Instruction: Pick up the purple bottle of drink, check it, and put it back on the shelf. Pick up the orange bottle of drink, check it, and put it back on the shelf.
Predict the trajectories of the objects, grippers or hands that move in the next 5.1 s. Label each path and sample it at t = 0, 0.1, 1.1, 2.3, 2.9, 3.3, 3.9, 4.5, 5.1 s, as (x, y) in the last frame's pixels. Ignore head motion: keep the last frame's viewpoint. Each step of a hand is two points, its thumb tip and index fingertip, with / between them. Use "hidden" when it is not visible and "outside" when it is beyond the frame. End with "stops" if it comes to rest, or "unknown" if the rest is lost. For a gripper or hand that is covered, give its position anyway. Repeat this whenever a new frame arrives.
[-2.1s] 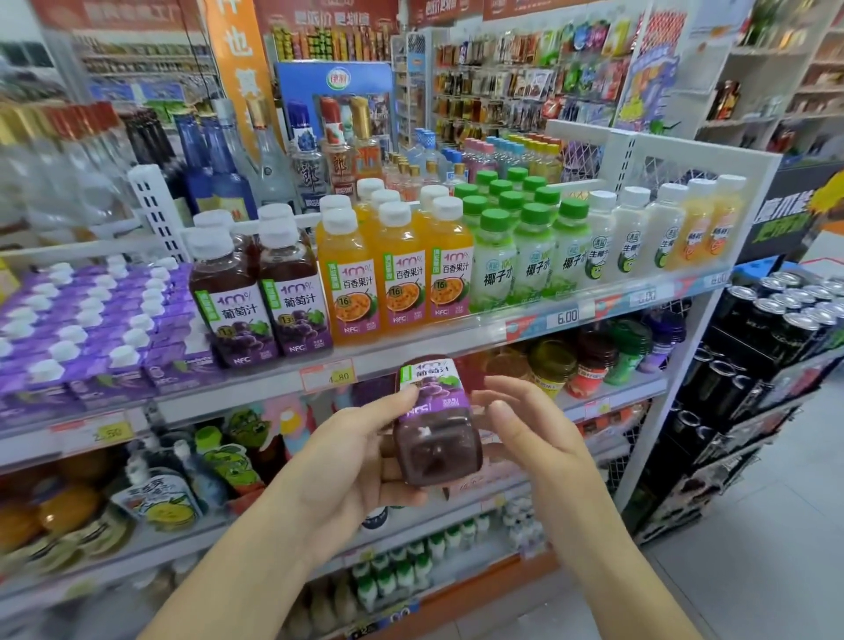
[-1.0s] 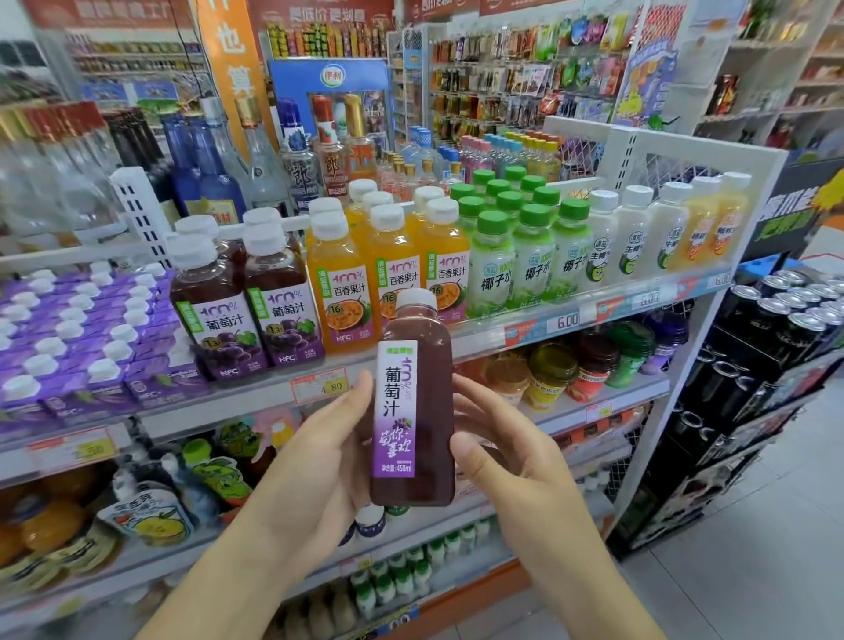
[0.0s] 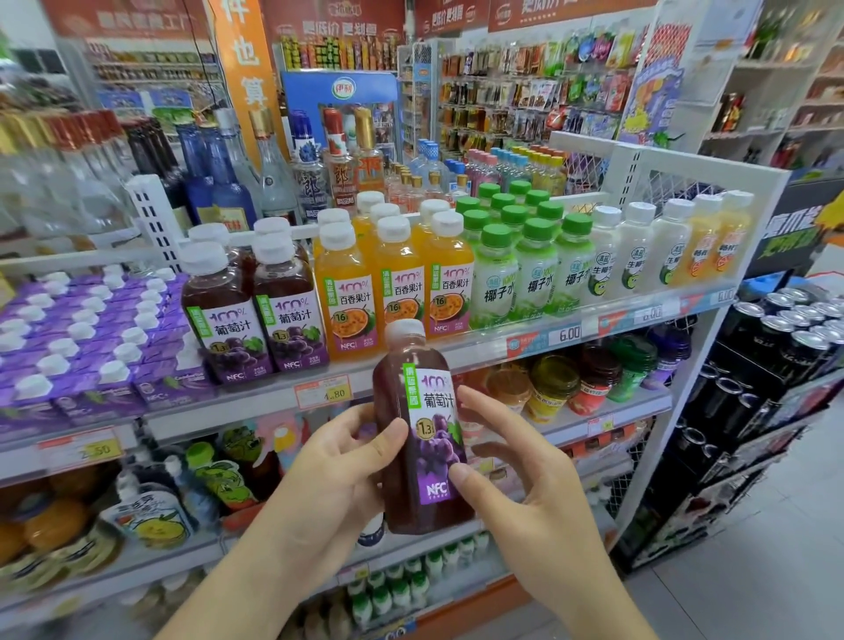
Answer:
purple grape juice bottle: (419, 433) (423, 432) (418, 434) (255, 157) (276, 237) (286, 228) stops
orange passion fruit juice bottle: (346, 296) (346, 296) (346, 296) (346, 296) (346, 296) (346, 296) (346, 295) (418, 352) (457, 418)
left hand: (405, 427)/(416, 405) (405, 422)/(424, 404) (405, 405)/(423, 416) (222, 250)/(209, 205) (227, 252)/(211, 197) (227, 252)/(213, 200) (248, 253)/(238, 199) (422, 376)/(413, 340) (456, 417)/(463, 394)
right hand: (456, 463)/(464, 391) (451, 464)/(458, 392) (456, 482)/(450, 408) (259, 115)/(241, 76) (262, 207)/(256, 206) (289, 191)/(272, 185) (331, 269)/(321, 230) (420, 243)/(419, 216) (490, 456)/(487, 392)

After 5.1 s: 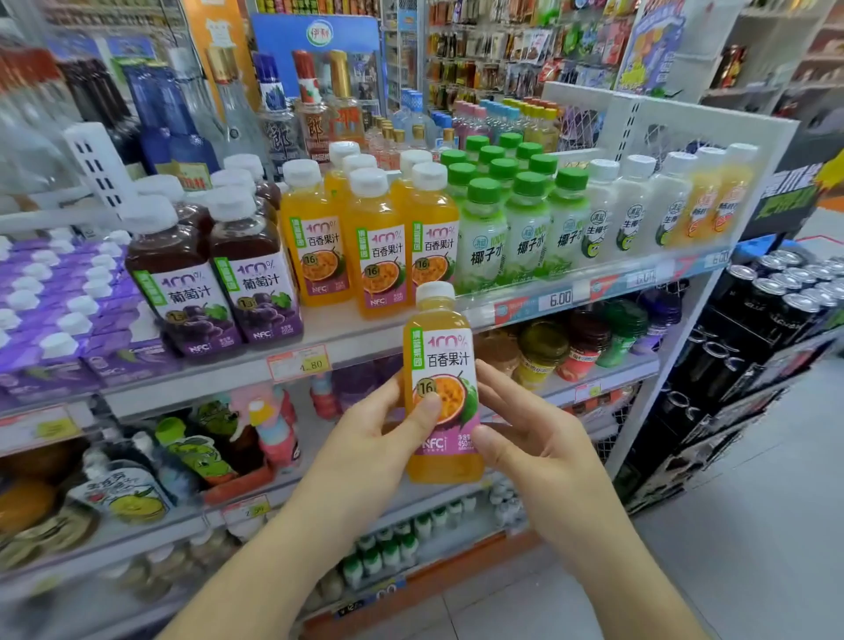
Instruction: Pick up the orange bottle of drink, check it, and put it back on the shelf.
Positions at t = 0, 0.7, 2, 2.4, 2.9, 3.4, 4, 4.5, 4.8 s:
orange passion fruit juice bottle: (440, 388) (429, 405) (423, 386) (417, 398) (434, 394) (421, 437) (413, 395) (360, 339) (327, 235)
left hand: (438, 388)/(446, 363) (419, 399)/(448, 391) (426, 377)/(442, 368) (425, 383)/(426, 365) (431, 356)/(445, 377) (417, 386)/(444, 418) (418, 422)/(394, 359) (371, 381)/(341, 299) (281, 284)/(242, 174)
right hand: (475, 428)/(472, 361) (483, 440)/(486, 388) (437, 484)/(452, 380) (413, 486)/(461, 362) (449, 450)/(469, 358) (459, 426)/(447, 393) (447, 414)/(446, 347) (375, 314)/(356, 255) (330, 196)/(318, 136)

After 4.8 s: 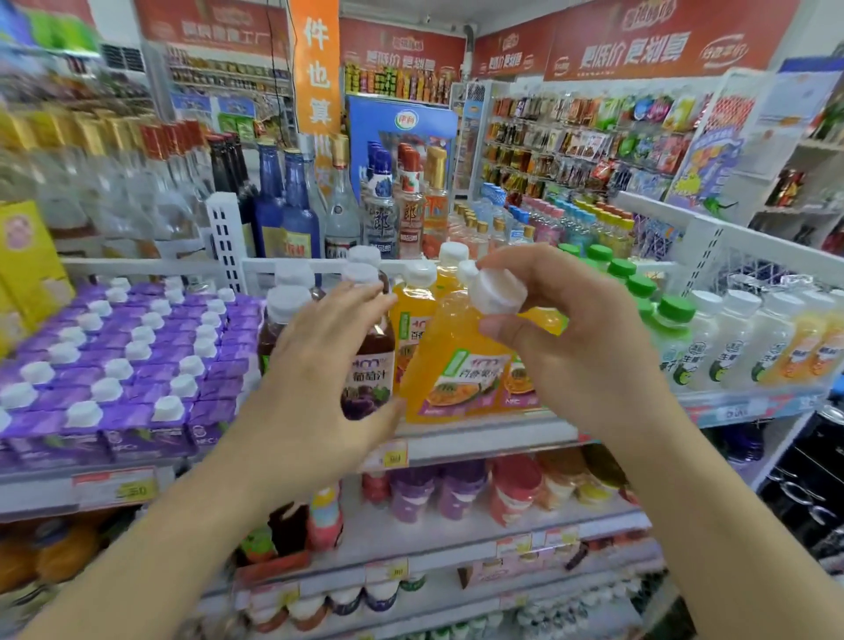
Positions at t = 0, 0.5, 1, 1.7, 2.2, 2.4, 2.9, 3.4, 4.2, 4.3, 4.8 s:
orange passion fruit juice bottle: (459, 354) (416, 347) (437, 365) stops
orange passion fruit juice bottle: (414, 314) (414, 314) (414, 314) (426, 282) (470, 192) (499, 252) (523, 440) (518, 485) (521, 483) (526, 483) (516, 472)
left hand: (412, 400)/(397, 291) (381, 356)/(382, 297) (378, 350)/(385, 294) (373, 357)/(384, 297) (450, 278)/(414, 188) (511, 318)/(478, 224) (579, 485)/(538, 429) (546, 501)/(542, 496) (595, 523)/(582, 489) (591, 537)/(558, 474) (563, 502)/(547, 462)
right hand: (480, 326)/(485, 274) (421, 324)/(422, 289) (424, 243)/(416, 240) (409, 240)/(414, 222) (507, 52)/(517, 12) (541, 114)/(555, 70) (583, 493)/(611, 368) outside/(594, 460) outside/(613, 489) outside/(627, 490) (537, 638)/(604, 465)

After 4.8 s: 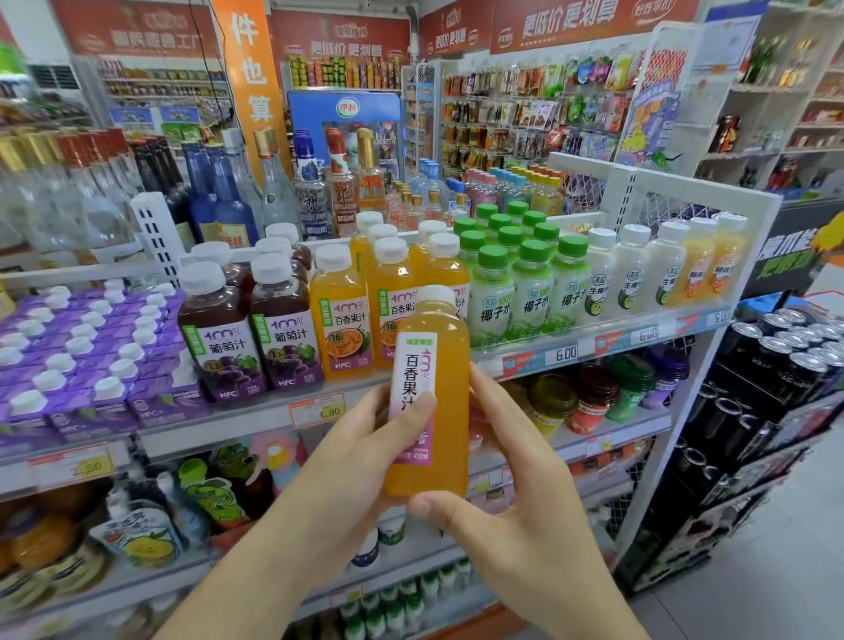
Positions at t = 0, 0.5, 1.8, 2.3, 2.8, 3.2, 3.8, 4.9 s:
orange passion fruit juice bottle: (429, 399) (430, 401) (436, 413) (397, 338) (316, 151) (308, 171) (319, 251) (328, 250)
left hand: (429, 395)/(434, 376) (411, 379)/(424, 390) (428, 404)/(455, 412) (393, 405)/(383, 315) (304, 237)/(274, 159) (274, 268)/(269, 246) (282, 281)/(273, 255) (347, 364)/(353, 329)
right hand: (405, 497)/(464, 363) (419, 504)/(467, 375) (471, 490)/(463, 392) (423, 274)/(410, 238) (355, 73)/(334, 10) (314, 116)/(300, 85) (313, 234)/(311, 228) (392, 262)/(389, 219)

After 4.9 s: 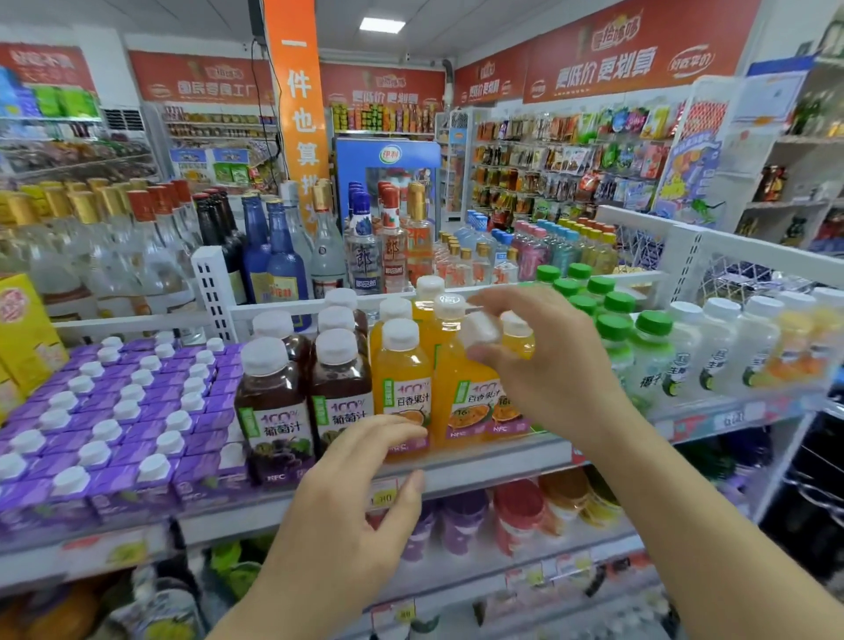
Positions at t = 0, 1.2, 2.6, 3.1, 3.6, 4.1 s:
orange passion fruit juice bottle: (468, 385) (465, 532) (447, 556) (433, 584) (409, 580) (390, 628)
left hand: (423, 472)/(431, 431) (444, 524)/(461, 510) (428, 560)/(425, 508) (498, 604)/(423, 526) (419, 554)/(422, 531) (336, 573)/(359, 588)
right hand: (471, 348)/(470, 302) (493, 510)/(483, 470) (467, 561)/(475, 508) (499, 573)/(471, 532) (464, 584)/(433, 518) (410, 566)/(387, 564)

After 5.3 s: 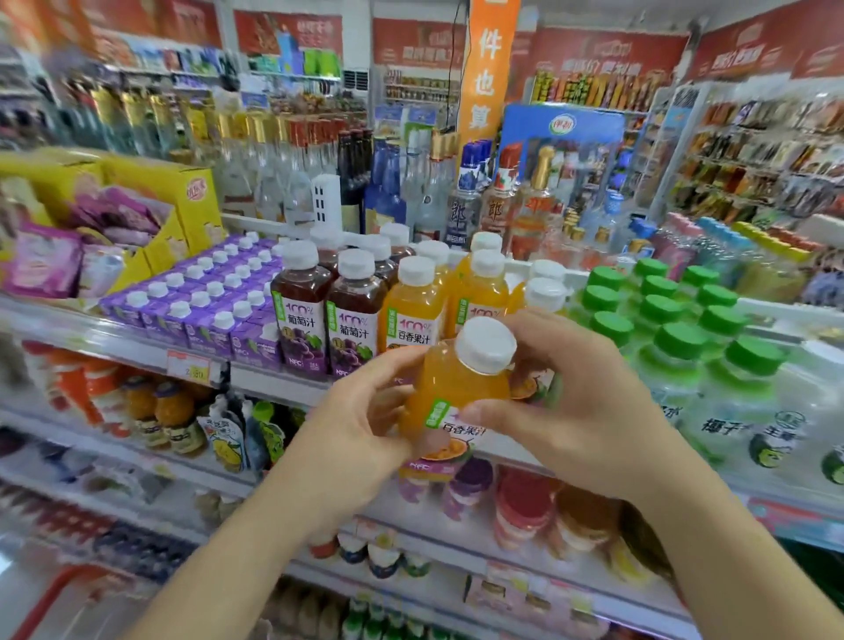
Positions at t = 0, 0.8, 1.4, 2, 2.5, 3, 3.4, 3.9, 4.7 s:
orange passion fruit juice bottle: (454, 402) (478, 321) (477, 337) stops
orange passion fruit juice bottle: (480, 293) (480, 293) (480, 293) (486, 274) (518, 179) (492, 259) (440, 429) (426, 454) (384, 473)
left hand: (449, 445)/(441, 353) (457, 351)/(447, 259) (473, 338)/(471, 261) (474, 330)/(470, 263) (473, 331)/(473, 257) (514, 314)/(483, 236) (466, 427)/(439, 395) (428, 428)/(423, 424) (400, 472)/(383, 446)
right hand: (459, 403)/(466, 348) (455, 343)/(479, 310) (504, 290)/(504, 256) (484, 269)/(471, 249) (546, 113)/(554, 69) (530, 172)/(532, 126) (466, 395)/(478, 329) (445, 450)/(462, 381) (437, 494)/(441, 446)

